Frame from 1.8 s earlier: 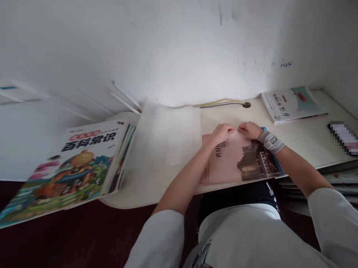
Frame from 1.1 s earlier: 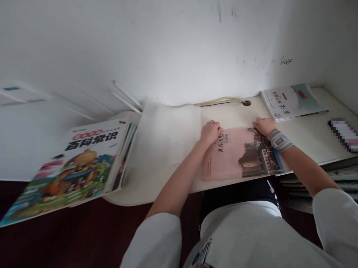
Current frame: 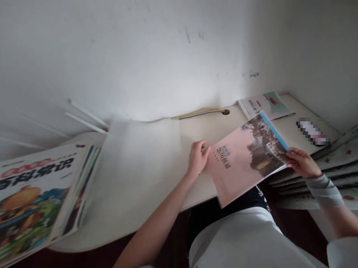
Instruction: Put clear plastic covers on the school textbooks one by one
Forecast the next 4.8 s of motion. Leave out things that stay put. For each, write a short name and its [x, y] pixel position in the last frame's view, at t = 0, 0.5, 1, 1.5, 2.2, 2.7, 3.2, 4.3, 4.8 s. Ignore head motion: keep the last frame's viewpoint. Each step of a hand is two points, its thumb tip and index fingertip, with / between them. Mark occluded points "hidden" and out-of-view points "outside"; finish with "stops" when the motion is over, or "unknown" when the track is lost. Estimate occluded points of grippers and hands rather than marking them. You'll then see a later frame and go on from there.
pink history textbook: [248, 157] [258, 127] [265, 108] stops
cartoon encyclopedia book with white back: [28, 199] [28, 199] [28, 199] [28, 199] [28, 199] [28, 199] [28, 199] outside outside
clear plastic book cover: [137, 167] [137, 167] [137, 167] [140, 164] [139, 166] [159, 157] [191, 130] [196, 161] [198, 160]
left hand: [208, 148]/[207, 144] [202, 178]/[203, 171] [201, 182]/[203, 175] [171, 165]/[163, 158] [159, 170]/[160, 175] [201, 149]/[205, 152] [164, 192]/[173, 186] [91, 195]/[72, 189] [50, 203]/[52, 201]

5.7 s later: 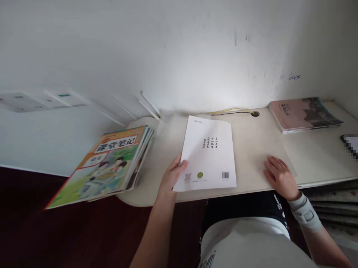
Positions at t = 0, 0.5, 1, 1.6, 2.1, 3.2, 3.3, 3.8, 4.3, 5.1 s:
cartoon encyclopedia book with white back: [207, 153] [210, 157] [211, 157] [208, 154] [210, 155] [226, 155] [226, 155] [224, 153] [228, 153] [230, 154]
clear plastic book cover: [236, 152] [235, 151] [235, 152] [235, 152] [239, 152] [227, 155] stops
left hand: [190, 163]/[189, 152] [182, 166]/[177, 159] [188, 171]/[185, 169] [200, 179]/[191, 161] [230, 181]/[234, 163] [261, 176]/[267, 170] [262, 176]/[267, 169] [255, 172]/[259, 167] [265, 175]/[270, 166] [262, 173]/[264, 166]
right hand: [266, 172]/[264, 163] [266, 172]/[264, 164] [266, 172]/[264, 164] [266, 172]/[264, 164] [246, 172]/[245, 179] [283, 161]/[281, 154] [282, 162]/[281, 154] [279, 163]/[278, 156] stops

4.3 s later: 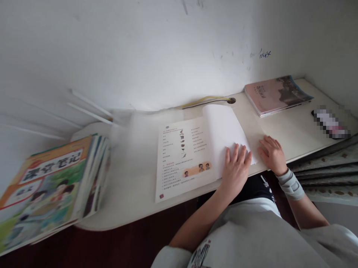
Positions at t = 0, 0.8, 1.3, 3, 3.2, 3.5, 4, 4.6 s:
cartoon encyclopedia book with white back: [202, 150] [204, 151] [204, 152] [207, 150] [208, 150] [211, 147] [209, 152] [207, 153]
left hand: [247, 164]/[251, 154] [243, 162]/[245, 155] [248, 162]/[249, 153] [228, 112]/[227, 112] [229, 110]/[230, 108] [242, 134]/[243, 124] [236, 168]/[245, 158] [240, 168]/[247, 160]

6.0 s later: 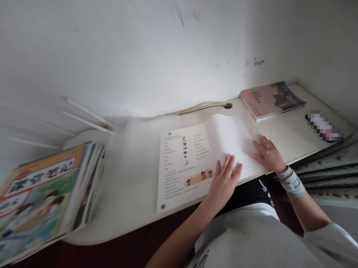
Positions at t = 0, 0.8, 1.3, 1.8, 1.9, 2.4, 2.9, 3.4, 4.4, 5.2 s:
cartoon encyclopedia book with white back: [209, 158] [214, 158] [212, 159] [213, 156] [213, 156] [217, 152] [211, 152] [214, 154] [217, 153] [220, 155]
clear plastic book cover: [207, 157] [207, 160] [207, 158] [209, 157] [209, 156] [212, 153] [210, 151] [213, 153] [211, 154] [214, 155]
left hand: [232, 176]/[240, 168] [169, 170]/[160, 161] [161, 171]/[154, 164] [163, 173]/[156, 164] [164, 173]/[157, 164] [167, 173]/[162, 165] [214, 181]/[215, 168] [235, 179]/[243, 171] [175, 176]/[161, 165] [174, 178]/[170, 170]
right hand: [252, 155]/[254, 142] [220, 151]/[217, 143] [210, 144]/[211, 140] [210, 118]/[217, 119] [212, 119]/[218, 120] [217, 117]/[221, 114] [262, 159]/[262, 142] [260, 165]/[263, 144] [247, 176]/[237, 170] [251, 180]/[243, 175]

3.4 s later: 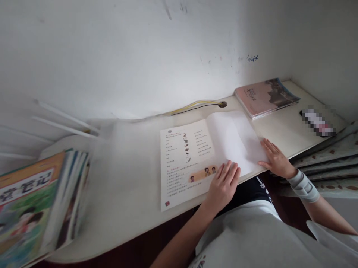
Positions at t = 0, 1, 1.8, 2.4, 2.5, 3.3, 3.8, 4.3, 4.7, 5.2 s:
cartoon encyclopedia book with white back: [211, 154] [213, 153] [217, 155] [216, 155] [216, 155] [217, 155] [210, 155] [241, 147] stops
clear plastic book cover: [210, 153] [207, 155] [211, 156] [211, 156] [211, 156] [208, 159] [164, 169] [164, 169] [177, 164] [179, 164]
left hand: [234, 179]/[241, 170] [170, 180]/[154, 169] [170, 181]/[164, 174] [243, 184]/[242, 168] [244, 183]/[243, 169] [163, 170]/[167, 168] [189, 143]/[196, 141] [216, 172]/[213, 154] [224, 166]/[212, 154] [226, 168]/[215, 155]
right hand: [258, 163]/[260, 142] [245, 175]/[235, 170] [249, 179]/[241, 174] [259, 144]/[259, 134] [258, 146]/[258, 136] [235, 179]/[229, 165] [241, 161]/[229, 142] [259, 143]/[260, 145] [259, 143]/[264, 144] [266, 142]/[265, 139]

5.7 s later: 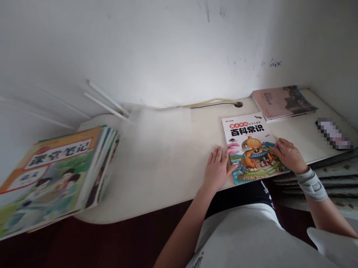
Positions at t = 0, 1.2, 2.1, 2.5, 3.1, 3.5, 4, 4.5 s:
cartoon encyclopedia book with white back: [253, 146] [243, 147] [240, 150] stops
clear plastic book cover: [197, 151] [189, 156] [187, 162] stops
left hand: [236, 165]/[227, 151] [200, 169]/[194, 160] [208, 173]/[206, 162] [208, 174]/[207, 162] [203, 178]/[206, 166] [224, 190]/[224, 176] [229, 188]/[236, 176] [222, 186]/[228, 174]
right hand: [274, 148]/[275, 146] [215, 168]/[214, 152] [214, 128]/[215, 114] [214, 130]/[215, 120] [213, 126]/[214, 120] [213, 126]/[213, 120] [219, 121]/[220, 113] [222, 121]/[221, 113]

